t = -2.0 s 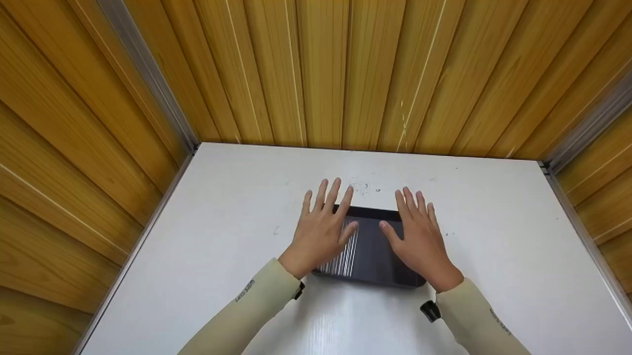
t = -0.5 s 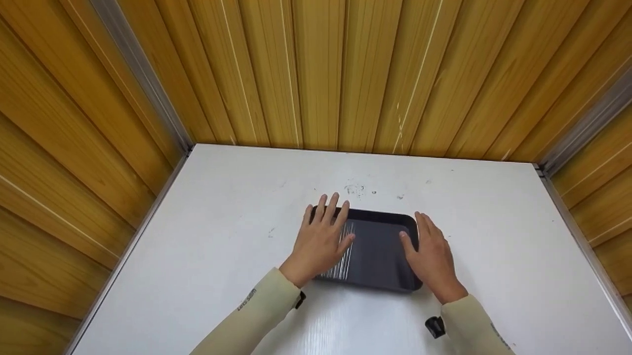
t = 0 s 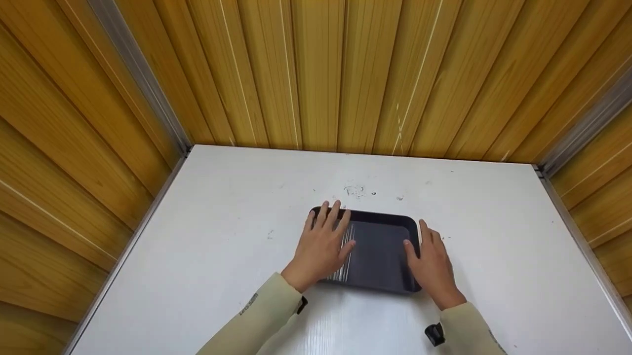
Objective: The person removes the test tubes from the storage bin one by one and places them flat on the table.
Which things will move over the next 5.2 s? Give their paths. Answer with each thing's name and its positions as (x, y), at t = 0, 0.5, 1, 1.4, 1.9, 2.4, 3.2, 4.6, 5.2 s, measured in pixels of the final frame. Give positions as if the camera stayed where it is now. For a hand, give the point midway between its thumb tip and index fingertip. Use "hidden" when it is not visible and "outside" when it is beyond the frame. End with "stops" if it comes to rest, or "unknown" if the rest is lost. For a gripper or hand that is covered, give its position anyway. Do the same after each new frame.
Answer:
left hand: (357, 229) (358, 235) (360, 239) (360, 243) (359, 248) (358, 251) (355, 254) (353, 264) (354, 262)
right hand: (418, 234) (420, 239) stops

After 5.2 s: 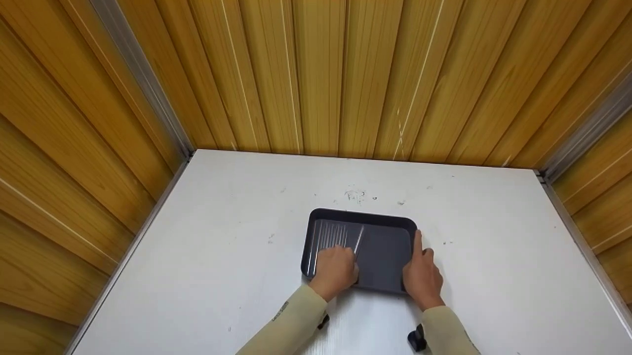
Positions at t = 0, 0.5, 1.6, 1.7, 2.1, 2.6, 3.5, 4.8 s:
clear glass test tube: (357, 250) (354, 249) (345, 245) (343, 246) (339, 244) (332, 242) (319, 241) (305, 240)
left hand: (354, 267) (351, 266) (342, 264) (341, 264) (338, 263) (331, 263) (318, 261) (308, 258)

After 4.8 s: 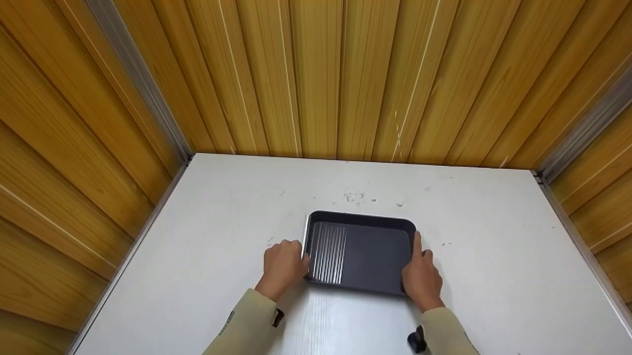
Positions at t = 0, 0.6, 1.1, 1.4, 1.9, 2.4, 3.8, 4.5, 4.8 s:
clear glass test tube: (304, 243) (301, 244) (297, 244) (297, 246) (296, 248) (299, 250) (292, 252) stops
left hand: (307, 260) (304, 259) (300, 260) (300, 260) (299, 262) (300, 262) (311, 259) (331, 267) (337, 268)

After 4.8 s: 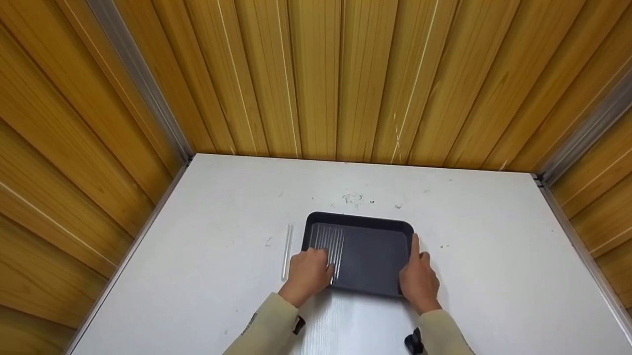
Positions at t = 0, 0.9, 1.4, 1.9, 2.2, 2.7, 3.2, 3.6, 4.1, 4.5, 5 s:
left hand: (333, 269) (338, 273) (339, 273) (341, 276) (343, 276) (345, 276) (343, 275) (342, 273) (340, 272) (337, 271) (330, 270)

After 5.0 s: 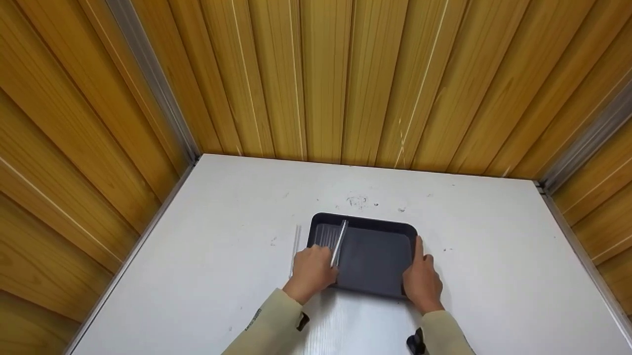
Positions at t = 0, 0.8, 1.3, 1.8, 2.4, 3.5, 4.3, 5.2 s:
clear glass test tube: (337, 248) (325, 246) (315, 244) (309, 244) (302, 244) (290, 247) stops
left hand: (334, 270) (323, 268) (315, 267) (310, 266) (303, 267) (293, 268) stops

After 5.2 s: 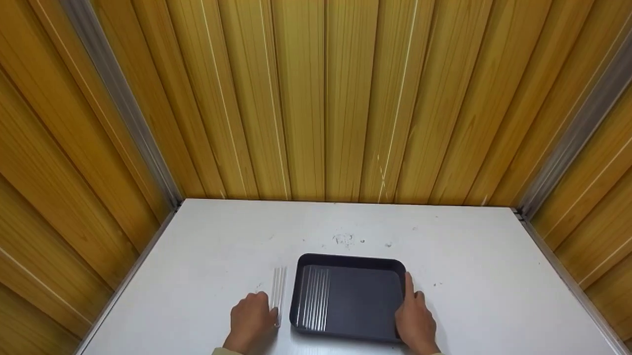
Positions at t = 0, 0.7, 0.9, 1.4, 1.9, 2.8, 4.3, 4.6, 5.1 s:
left hand: (278, 313) (285, 307) (289, 305) (297, 302) (307, 300) (327, 311) (331, 320) stops

